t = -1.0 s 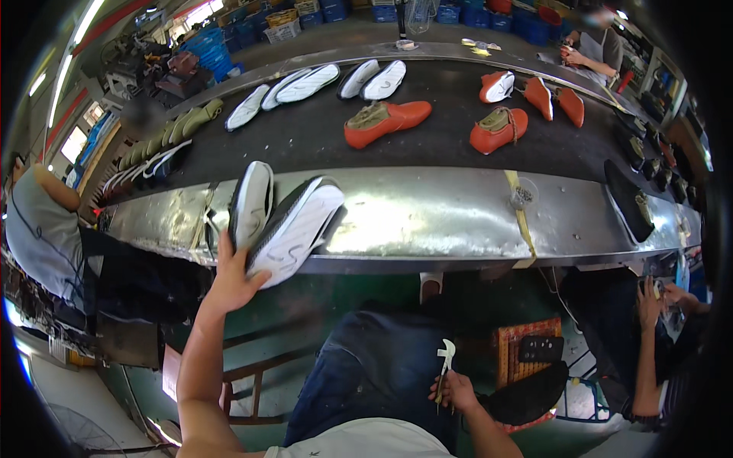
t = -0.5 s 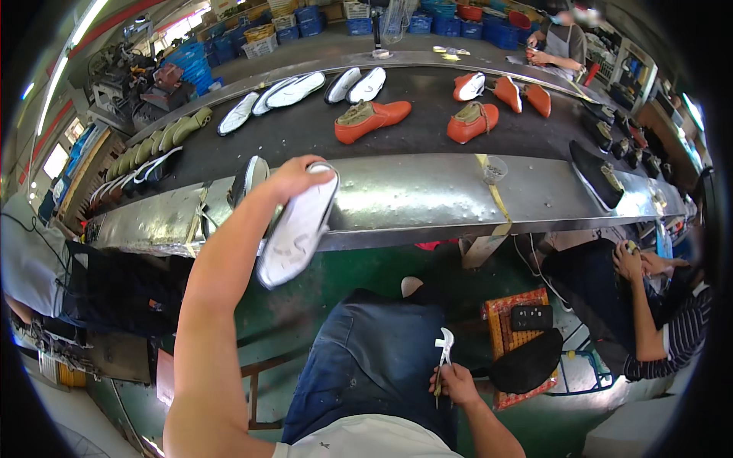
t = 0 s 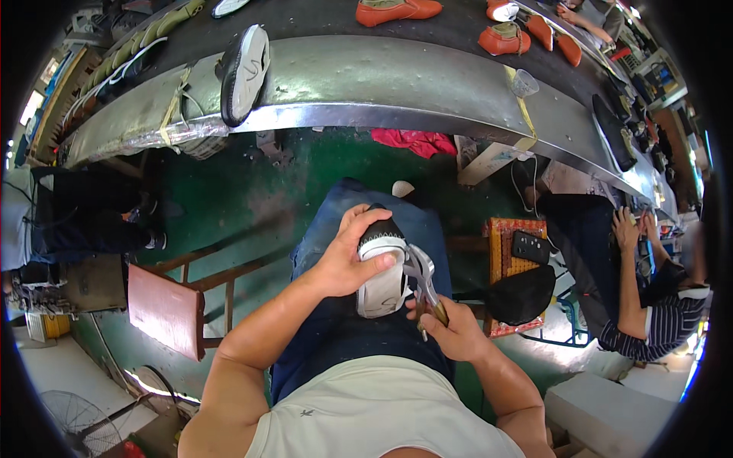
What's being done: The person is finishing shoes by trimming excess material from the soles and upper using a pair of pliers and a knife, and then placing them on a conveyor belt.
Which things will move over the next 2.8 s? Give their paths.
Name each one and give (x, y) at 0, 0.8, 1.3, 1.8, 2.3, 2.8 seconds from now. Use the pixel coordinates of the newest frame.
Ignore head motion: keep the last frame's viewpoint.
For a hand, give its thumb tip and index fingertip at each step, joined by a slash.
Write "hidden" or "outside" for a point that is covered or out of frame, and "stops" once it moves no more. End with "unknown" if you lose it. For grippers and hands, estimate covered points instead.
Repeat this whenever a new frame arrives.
black shoe with white insole bottom: (381, 268) (375, 261) (378, 259) (384, 256) (401, 278) (418, 276)
metal lasting pliers: (425, 286) (404, 248) (414, 254) (412, 255) (440, 271) (431, 302)
left hand: (390, 262)/(387, 215) (366, 228)/(370, 199) (373, 224)/(377, 198) (364, 271)/(353, 236) (383, 283)/(401, 257) (391, 312)/(384, 264)
right hand: (424, 318)/(416, 305) (401, 264)/(406, 254) (419, 284)/(424, 282) (396, 266)/(410, 258) (422, 291)/(421, 284) (446, 321)/(444, 300)

